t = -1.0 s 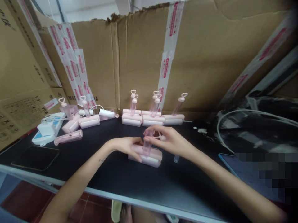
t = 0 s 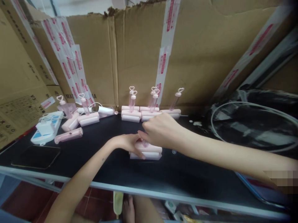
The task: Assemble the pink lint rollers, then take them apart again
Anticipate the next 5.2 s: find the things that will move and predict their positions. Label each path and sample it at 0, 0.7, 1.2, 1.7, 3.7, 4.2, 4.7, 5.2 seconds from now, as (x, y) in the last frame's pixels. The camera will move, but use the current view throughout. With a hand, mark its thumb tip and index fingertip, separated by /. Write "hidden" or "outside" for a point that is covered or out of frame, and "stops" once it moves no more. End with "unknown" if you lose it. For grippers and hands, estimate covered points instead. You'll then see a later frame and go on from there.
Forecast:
pink lint roller with heart handle: (146, 151) (143, 149) (143, 149) (146, 151) (178, 116) stops
pink lint roller with heart handle: (89, 116) (89, 116) (89, 116) (89, 116) hidden (130, 119) stops
pink lint roller with heart handle: (71, 120) (71, 120) (71, 120) (71, 120) (71, 120) (74, 121) (103, 117) (158, 130)
left hand: (145, 161)/(144, 143) (155, 142)/(153, 140) (154, 141)/(147, 143) (156, 144)/(151, 139) unknown
right hand: (142, 130)/(153, 133) (149, 126)/(146, 122) (148, 127)/(146, 122) (149, 139)/(145, 115) (183, 138)/(178, 128) (188, 161)/(177, 154) (189, 151)/(187, 130) (165, 133)/(164, 127)

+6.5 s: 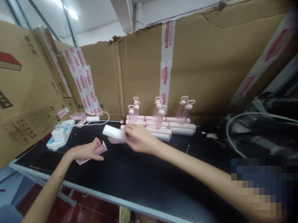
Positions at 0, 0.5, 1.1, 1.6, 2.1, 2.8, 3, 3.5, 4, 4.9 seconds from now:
pink lint roller frame: (94, 152) (146, 148) (138, 141) stops
white adhesive roll: (115, 133) (165, 148) (163, 146) (173, 167) (149, 152) (152, 166) (151, 169) (151, 165) (152, 164) (149, 144)
translucent pink roller cover: (117, 141) (165, 156) (162, 155) (171, 149) (170, 153) (165, 152) (163, 151) (163, 151) (165, 152) (170, 156)
pink heart-loop handle cap: (122, 122) (122, 122) (121, 122) (129, 155) (132, 155) (137, 156) stops
round pink roll end plug: hidden hidden hidden (161, 150) (155, 153) (147, 156) (147, 155) (152, 156) (152, 159) (136, 146)
round pink roll end plug: hidden hidden hidden hidden hidden hidden hidden (167, 158) (171, 157) (161, 143)
left hand: (103, 154)/(100, 147) (144, 152)/(144, 141) (124, 121)/(123, 119) (124, 155)/(128, 153) (160, 154)/(155, 144) (159, 168)/(157, 157) (151, 152)/(157, 157) (149, 154)/(157, 151) (159, 173)/(159, 157) (140, 138)/(145, 137)
right hand: (127, 138)/(126, 136) (178, 161)/(179, 155) (167, 153)/(164, 138) (179, 173)/(168, 150) (167, 150)/(157, 139) (148, 149)/(159, 154) (146, 150)/(154, 150) (150, 159)/(145, 152) (171, 156)/(166, 153) (163, 140)/(158, 132)

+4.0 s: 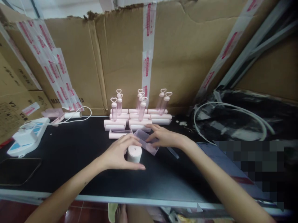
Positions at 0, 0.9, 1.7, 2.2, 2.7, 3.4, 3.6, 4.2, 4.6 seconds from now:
pink lint roller frame: (120, 134) (120, 134) (124, 136) (119, 131) (129, 137) (136, 173) (138, 171) (149, 162) (143, 158)
white adhesive roll: (135, 155) (131, 136) (159, 114) (162, 116) (140, 139) (140, 150) (140, 151) (135, 155) (131, 150)
translucent pink roller cover: (146, 142) (151, 148) stops
round pink roll end plug: (135, 150) (119, 140) (146, 117) (148, 120) hidden hidden hidden hidden hidden
round pink roll end plug: (151, 145) (143, 134) (174, 110) (178, 112) hidden hidden hidden hidden hidden
left hand: (141, 164)/(141, 148) (123, 130)/(128, 129) (127, 138)/(127, 128) (114, 136)/(116, 130) (130, 132)/(133, 129) (141, 151)/(142, 144) (140, 150)/(143, 142) (143, 158)/(143, 141) (134, 137)/(129, 136)
right hand: (152, 144)/(147, 142) (144, 131)/(140, 123) (169, 111)/(170, 100) (173, 112)/(172, 103) (147, 133)/(145, 122) (144, 140)/(138, 130) (138, 142)/(134, 133) (143, 140)/(138, 136) (143, 138)/(138, 133)

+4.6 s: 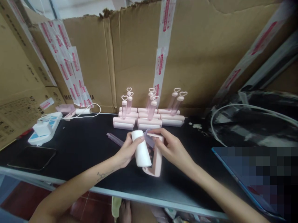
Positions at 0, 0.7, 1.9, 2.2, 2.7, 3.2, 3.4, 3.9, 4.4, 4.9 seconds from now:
pink lint roller frame: (157, 157) (156, 159) (133, 172) (132, 183) (134, 178) (155, 138) (162, 126) (154, 132) (150, 138) (156, 144)
white adhesive roll: (141, 149) (142, 151) (137, 156) (134, 165) (140, 164) (148, 145) (156, 133) (154, 140) (151, 145) (155, 152)
translucent pink roller cover: (149, 139) (149, 139) (149, 139) (149, 139) (149, 139) (149, 139) (149, 139) (156, 146) (153, 149) (157, 157)
translucent pink handle tube: (115, 139) (115, 139) (115, 139) (115, 139) (115, 139) (115, 139) (115, 139) (122, 144) (117, 141) (166, 126)
left hand: (145, 136)/(139, 135) (148, 139)/(140, 137) (142, 178)/(142, 151) (141, 190)/(143, 163) (143, 183)/(145, 159) (149, 139)/(145, 129) (150, 138)/(147, 121) (124, 152)/(130, 137) (109, 144)/(112, 140) (159, 150)/(147, 125)
right hand: (154, 137)/(149, 133) (157, 137)/(155, 138) (150, 159)/(149, 155) (148, 168)/(151, 169) (154, 166)/(147, 160) (155, 151)/(154, 131) (162, 133)/(160, 121) (160, 138)/(156, 130) (159, 144)/(151, 138) (164, 120)/(158, 120)

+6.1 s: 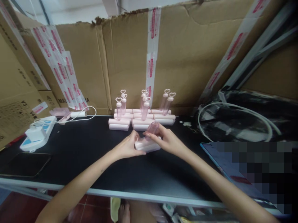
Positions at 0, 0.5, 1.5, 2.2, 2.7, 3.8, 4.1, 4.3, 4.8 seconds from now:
pink lint roller frame: (146, 143) (147, 146) (142, 151) (142, 155) (142, 151) stops
white adhesive roll: (149, 148) (147, 154) (144, 157) (142, 161) stops
translucent pink roller cover: (150, 150) (148, 156) (147, 158) (144, 162) stops
translucent pink handle tube: (152, 130) (147, 137) (147, 134) (154, 139) (146, 137) (144, 139) stops
pink heart-loop handle cap: (136, 139) (133, 138) (130, 147) (133, 152) (125, 144) (126, 145) stops
left hand: (146, 156)/(140, 140) (141, 155)/(136, 139) (143, 160)/(132, 147) (147, 163)/(135, 152) (137, 159)/(129, 143) stops
right hand: (148, 134)/(148, 132) (148, 144)/(142, 141) (140, 140)/(147, 136) (141, 139)/(148, 140) (144, 140)/(140, 136) (147, 141)/(138, 133) (145, 141)/(148, 138) (141, 138)/(151, 137) (140, 131)/(145, 132)

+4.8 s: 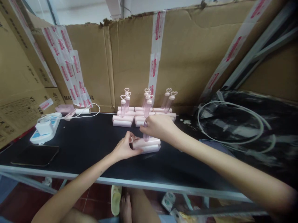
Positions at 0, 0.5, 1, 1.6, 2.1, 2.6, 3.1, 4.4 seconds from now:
pink lint roller frame: (146, 143) (145, 142) (148, 142) (153, 144) (152, 143) (151, 142) (151, 142) (144, 141)
pink heart-loop handle cap: (131, 139) (129, 135) (128, 123) (157, 118) (154, 121) (153, 121) (153, 121) (145, 115)
left hand: (142, 151)/(133, 139) (140, 149)/(131, 136) (132, 123)/(130, 119) (157, 130)/(156, 128) (157, 132)/(155, 129) (157, 131)/(155, 130) (156, 132)/(156, 130) (137, 134)/(133, 119)
right hand: (144, 126)/(148, 127) (142, 134)/(151, 133) (148, 128)/(148, 102) (158, 121)/(149, 116) (154, 123)/(153, 126) (153, 122)/(149, 124) (153, 122)/(151, 126) (151, 150)/(148, 131)

